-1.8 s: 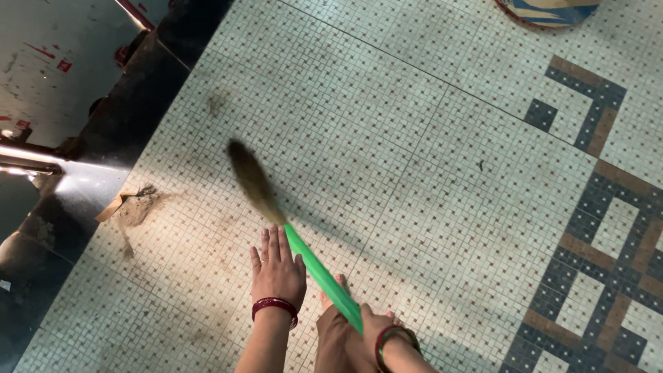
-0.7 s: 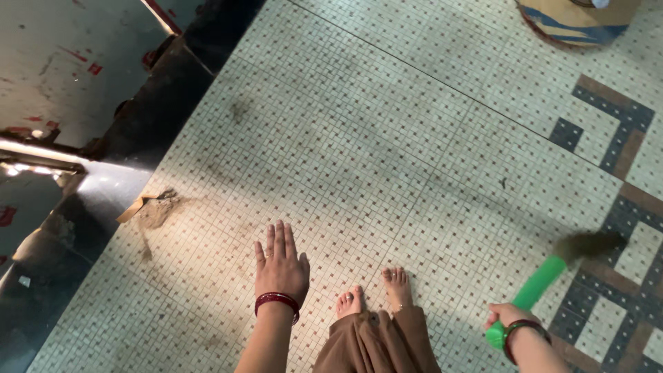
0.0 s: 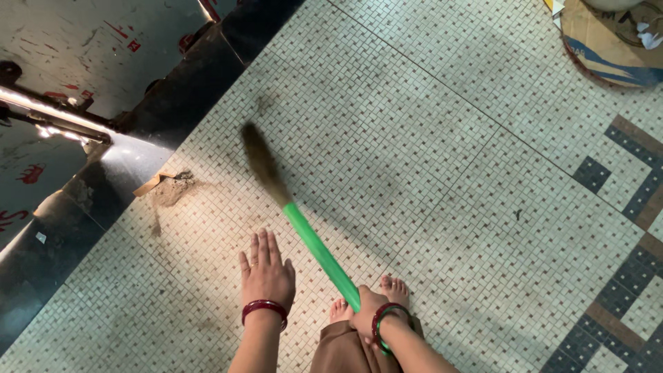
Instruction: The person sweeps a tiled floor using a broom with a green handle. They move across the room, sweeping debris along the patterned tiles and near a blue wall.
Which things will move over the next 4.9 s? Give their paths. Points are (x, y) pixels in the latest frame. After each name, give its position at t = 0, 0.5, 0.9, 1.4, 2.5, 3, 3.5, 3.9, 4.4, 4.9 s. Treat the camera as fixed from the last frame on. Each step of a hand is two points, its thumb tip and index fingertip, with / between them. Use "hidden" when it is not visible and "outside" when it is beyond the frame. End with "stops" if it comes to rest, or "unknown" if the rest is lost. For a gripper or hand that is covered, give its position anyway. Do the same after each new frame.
grass broom with green handle: (297, 220) (492, 200) (597, 241) (411, 162) (587, 207) (430, 110) (281, 175) (455, 113) (513, 132) (329, 94)
left hand: (290, 262)/(269, 233) (323, 255)/(303, 226) (354, 248)/(333, 219) (335, 246)/(309, 220) (331, 235)/(304, 212) (307, 213)/(283, 192) (272, 209)/(247, 189) (267, 202)/(244, 180) (279, 190)/(255, 170) (296, 175)/(271, 159)
right hand: (362, 314)/(365, 293) (470, 325)/(489, 328) (537, 266)/(541, 278) (433, 270)/(442, 249) (524, 243)/(521, 246) (445, 207)/(457, 189) (374, 252)/(369, 232) (428, 231)/(450, 224) (463, 179)/(469, 182) (381, 182)/(387, 158)

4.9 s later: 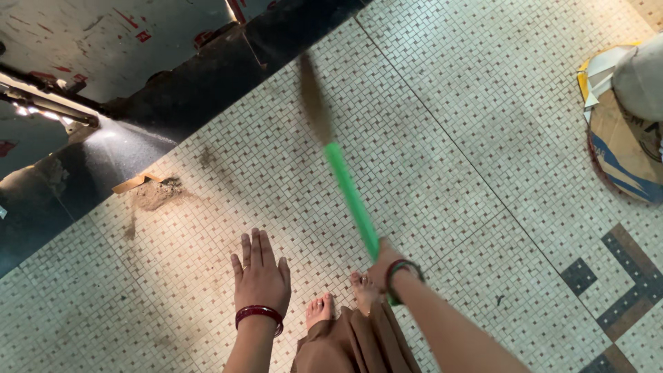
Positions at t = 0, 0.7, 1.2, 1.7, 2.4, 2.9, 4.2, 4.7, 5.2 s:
grass broom with green handle: (338, 163) (337, 185) (270, 237) (334, 227) (283, 227) (555, 312) (392, 122) (521, 102) (351, 123)
left hand: (283, 259)/(259, 233) (276, 275)/(250, 252) (266, 287)/(236, 267) (263, 288)/(233, 267) (255, 292)/(229, 267) (293, 273)/(271, 243) (350, 202)/(327, 175) (301, 147)/(279, 122) (301, 128)/(277, 104)
right hand: (371, 275)/(382, 246) (390, 308)/(403, 300) (343, 326)/(350, 294) (389, 355)/(399, 318) (357, 364)/(369, 327) (477, 356)/(480, 365) (467, 237)/(471, 214) (494, 159)/(494, 178) (410, 218)/(424, 200)

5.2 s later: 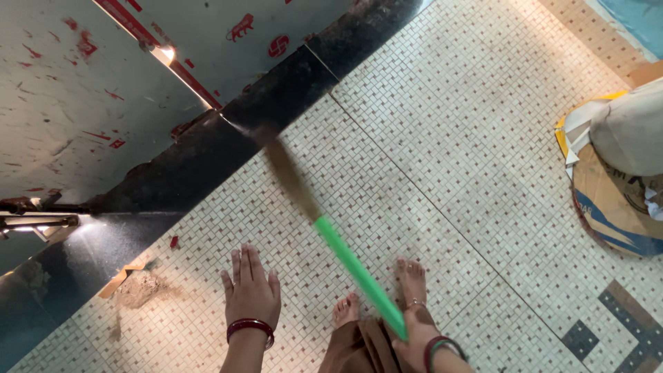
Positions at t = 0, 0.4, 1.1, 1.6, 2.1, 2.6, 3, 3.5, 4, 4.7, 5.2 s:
grass broom with green handle: (329, 232) (327, 208) (550, 149) (353, 186) (407, 135) (579, 124) (535, 82) (400, 82) (318, 175) (288, 189) (234, 258)
left hand: (273, 272)/(248, 247) (281, 263)/(253, 240) (345, 228)/(319, 207) (341, 231)/(313, 211) (344, 227)/(315, 209) (353, 217)/(323, 198) (345, 220)/(314, 204) (330, 234)/(298, 224) (314, 265)/(281, 258) (265, 327)/(231, 319) (251, 344)/(221, 328)
right hand: (395, 342)/(409, 315) (424, 322)/(429, 294) (527, 226)/(530, 229) (438, 256)/(438, 242) (488, 243)/(491, 223) (558, 194)/(566, 196) (519, 135)/(526, 138) (445, 159)/(449, 152) (392, 255)/(394, 228) (374, 278)/(375, 258) (325, 324)/(326, 293)

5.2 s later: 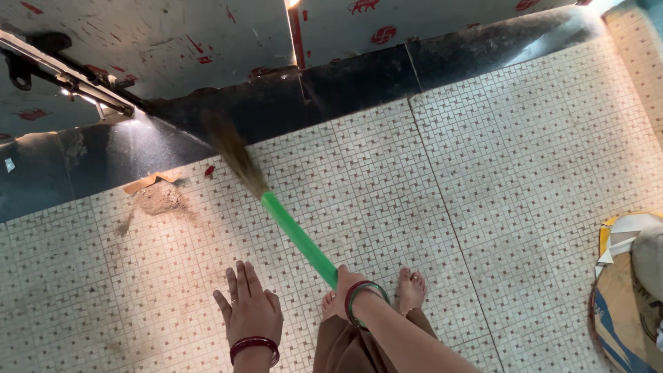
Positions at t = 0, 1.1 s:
grass broom with green handle: (278, 209) (493, 155)
left hand: (266, 292)/(244, 266) (312, 266)/(291, 239)
right hand: (337, 305)/(346, 278) (471, 222)/(474, 222)

